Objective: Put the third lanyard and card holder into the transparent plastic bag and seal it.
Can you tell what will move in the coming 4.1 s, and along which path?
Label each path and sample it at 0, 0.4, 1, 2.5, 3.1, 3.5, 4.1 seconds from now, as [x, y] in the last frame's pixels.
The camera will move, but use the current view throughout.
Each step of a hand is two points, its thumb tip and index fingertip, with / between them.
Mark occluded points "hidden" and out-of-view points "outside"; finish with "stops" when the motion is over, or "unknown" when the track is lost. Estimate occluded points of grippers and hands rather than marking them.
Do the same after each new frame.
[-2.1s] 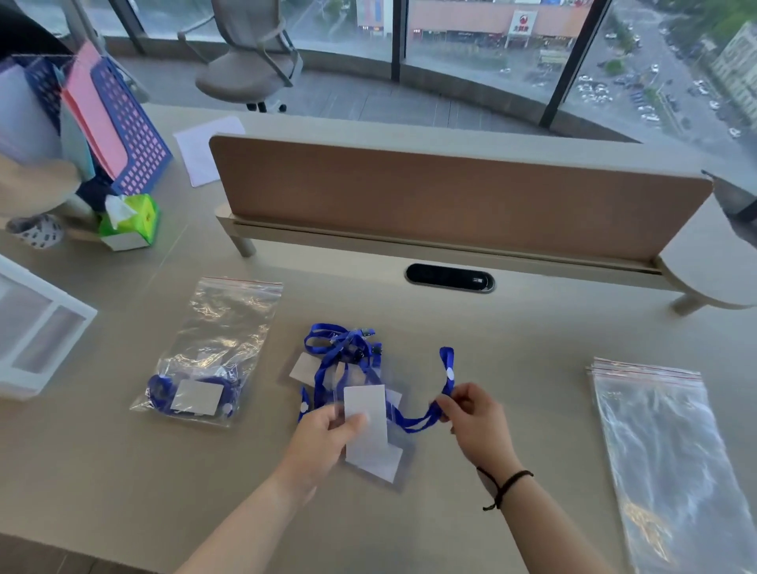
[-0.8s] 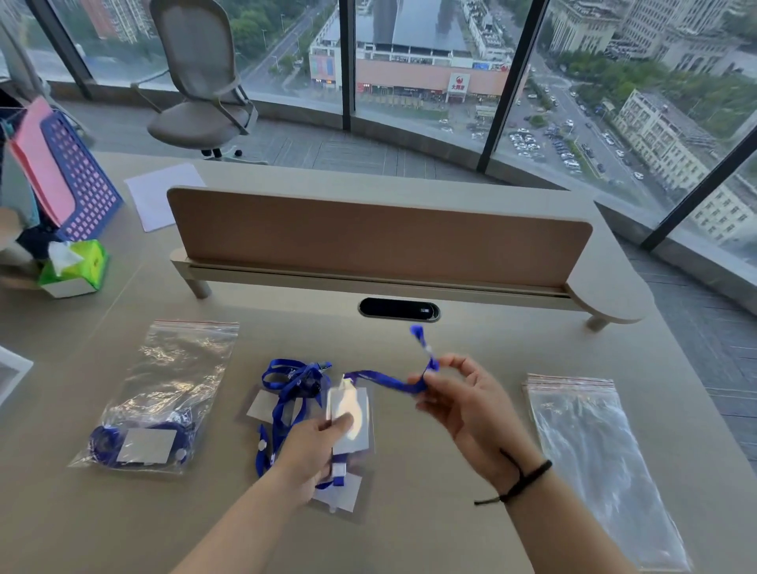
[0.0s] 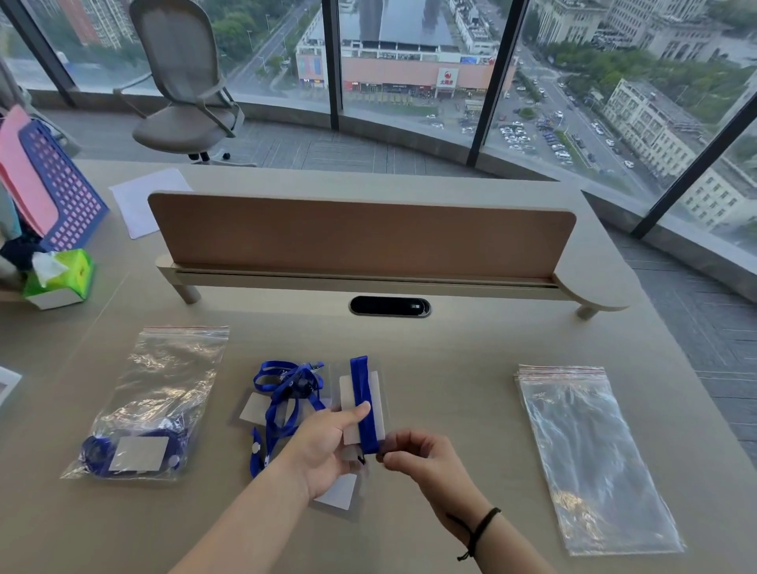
clear card holder with white card: [361, 408] [398, 418] [513, 396] [522, 355] [444, 350] [401, 361] [399, 407]
blue lanyard: [364, 405] [403, 420] [517, 398] [524, 354] [444, 350] [399, 360] [405, 406]
transparent zip bag: [594, 456] [594, 456] [594, 456] [572, 417] [525, 435] [473, 442] [438, 430]
left hand: [367, 408]/[374, 408] [407, 422]/[416, 427] [525, 408]/[528, 408] [533, 359]/[529, 355] [453, 354]/[468, 348] [410, 363]/[421, 357] [409, 414]/[409, 410]
right hand: [384, 464]/[379, 455] [419, 455]/[417, 428] [535, 421]/[537, 396] [549, 384]/[556, 389] [474, 409]/[459, 390] [439, 418]/[427, 392] [443, 404]/[436, 373]

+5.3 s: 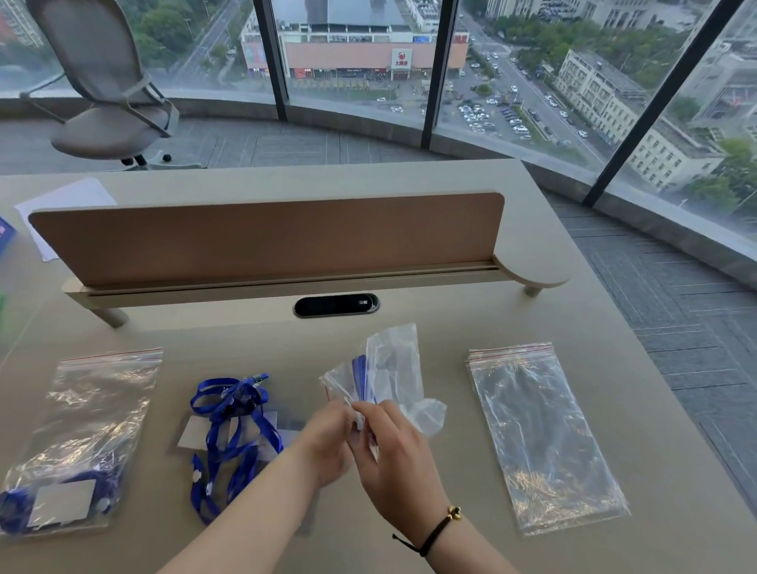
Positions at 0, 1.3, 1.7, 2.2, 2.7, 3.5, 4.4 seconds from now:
clear card holder with white card: [358, 385] [340, 422] [292, 449] [286, 457] [182, 493] outside [17, 497]
blue lanyard: [361, 379] [350, 418] [297, 453] [293, 462] [193, 497] outside [19, 514]
transparent zip bag: [390, 379] [355, 387] [313, 417] [291, 431] [187, 451] outside [38, 438]
left hand: [356, 430]/[366, 418] [316, 400]/[315, 399] [270, 394]/[275, 393] [218, 404]/[221, 402] [94, 411]/[122, 405] outside [11, 459]/outside
right hand: [357, 430]/[346, 412] [400, 379]/[402, 335] [383, 399]/[401, 394] [372, 388]/[374, 362] [270, 387]/[283, 391] [55, 449]/[57, 456] [107, 356]/[113, 354]

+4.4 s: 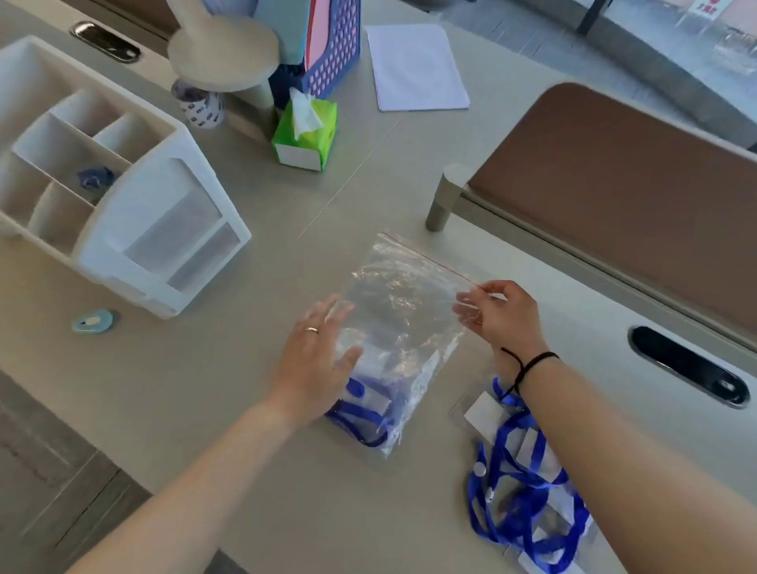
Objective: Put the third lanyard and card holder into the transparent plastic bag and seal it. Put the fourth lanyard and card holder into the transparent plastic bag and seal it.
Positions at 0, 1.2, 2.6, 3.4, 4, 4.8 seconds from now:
blue lanyard: [358, 417] [352, 395] stops
transparent zip bag: [390, 343] [381, 343] [369, 327] stops
clear card holder with white card: [546, 561] hidden [550, 573] outside outside outside
blue lanyard: [526, 515] hidden [526, 512] [521, 494] [666, 570] outside
left hand: [357, 344]/[350, 306] [414, 410]/[376, 353] outside/[532, 565] [524, 548]/[528, 541] outside outside
right hand: [473, 290]/[477, 290] [391, 347]/[396, 312] outside/[584, 570] outside outside outside

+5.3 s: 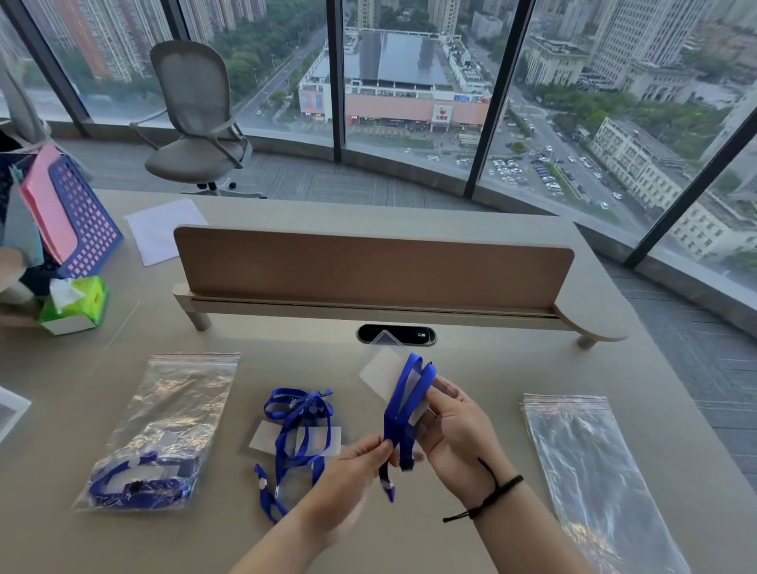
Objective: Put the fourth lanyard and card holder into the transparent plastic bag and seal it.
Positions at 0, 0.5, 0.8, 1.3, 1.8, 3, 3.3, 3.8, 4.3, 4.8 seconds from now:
clear card holder with white card: [392, 376] [419, 406] [413, 425] [500, 407] [558, 409] [524, 395] [524, 393] [521, 398] [467, 394] [378, 415]
blue lanyard: [405, 412] [408, 423] [416, 441] [486, 429] [552, 426] [518, 400] [518, 399] [515, 403] [467, 411] [380, 435]
transparent zip bag: [597, 483] [597, 483] [597, 483] [597, 483] [597, 483] [597, 483] [588, 475] [566, 450] [535, 471] [427, 458]
left hand: [395, 441]/[402, 463] [391, 447]/[403, 456] [424, 437]/[436, 428] [480, 404]/[516, 414] [559, 421]/[569, 425] [524, 399]/[527, 396] [525, 397]/[527, 393] [523, 402]/[524, 397] [478, 406]/[478, 405] [382, 433]/[389, 422]
right hand: [418, 387]/[412, 375] [442, 408]/[432, 393] [445, 434]/[422, 427] [513, 459]/[489, 435] [557, 470]/[545, 432] [572, 411]/[562, 394] [567, 399]/[567, 406] [556, 424]/[550, 412] [496, 454]/[490, 429] [429, 451]/[427, 417]

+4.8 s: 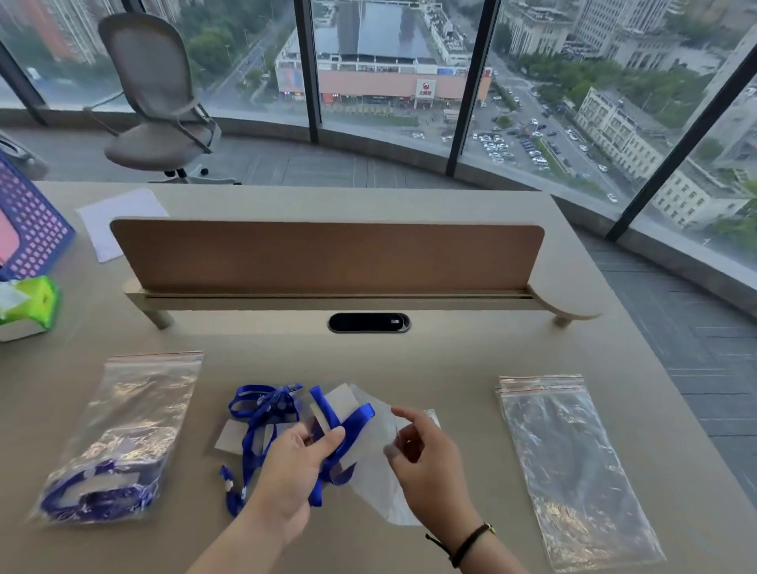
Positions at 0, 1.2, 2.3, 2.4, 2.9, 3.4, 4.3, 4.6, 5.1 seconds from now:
clear card holder with white card: [335, 414] [346, 445] [373, 466] [371, 466] [330, 466] [335, 467] [201, 487] [57, 512] outside
blue lanyard: [337, 436] [344, 467] [372, 445] [371, 445] [343, 457] [340, 468] [204, 488] [58, 513] [7, 502]
transparent zip bag: [388, 456] [396, 471] [366, 438] [364, 438] [339, 441] [328, 449] [168, 466] [3, 496] [1, 454]
left hand: [339, 433]/[347, 421] [358, 463]/[363, 453] [334, 447]/[332, 450] [334, 438]/[335, 440] [321, 424]/[318, 432] [266, 415]/[269, 405] [92, 455]/[87, 429] outside outside
right hand: [391, 448]/[387, 413] [361, 451]/[356, 426] [402, 422]/[393, 380] [404, 423]/[389, 376] [379, 428]/[404, 424] [410, 426]/[413, 426] [247, 426]/[232, 429] [114, 450]/[113, 449] [98, 392]/[98, 391]

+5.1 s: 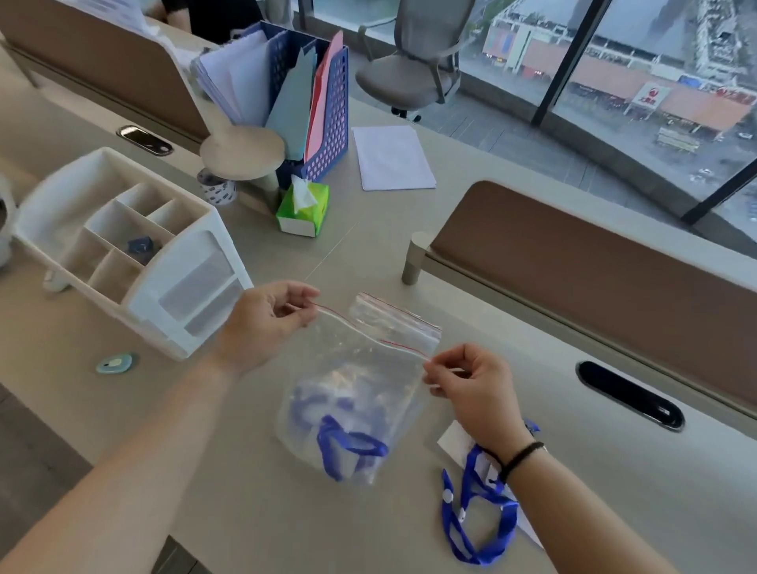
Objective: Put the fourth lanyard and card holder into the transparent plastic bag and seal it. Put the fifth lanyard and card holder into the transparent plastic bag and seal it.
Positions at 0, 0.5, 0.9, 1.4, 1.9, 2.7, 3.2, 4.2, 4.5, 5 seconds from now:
clear card holder with white card: [337, 447] [341, 423] [347, 429] stops
blue lanyard: [347, 445] [357, 414] stops
transparent zip bag: [352, 393] [370, 375] [361, 376] [366, 376] [368, 375] [368, 383] stops
blue lanyard: [481, 503] [481, 503] [481, 503] [481, 503] [481, 503] [481, 497] [495, 507] [570, 568] outside outside
left hand: [314, 312]/[317, 297] [349, 347]/[345, 329] [370, 409]/[355, 378] [369, 423]/[353, 388] [366, 423]/[352, 390] [449, 529]/[459, 493] [466, 525]/[477, 524] [515, 558]/[523, 548] outside outside
right hand: [429, 367]/[434, 369] [438, 328]/[437, 326] [410, 348]/[414, 329] [356, 413]/[366, 375] [361, 412]/[375, 373] [506, 556]/[514, 532] outside outside outside outside

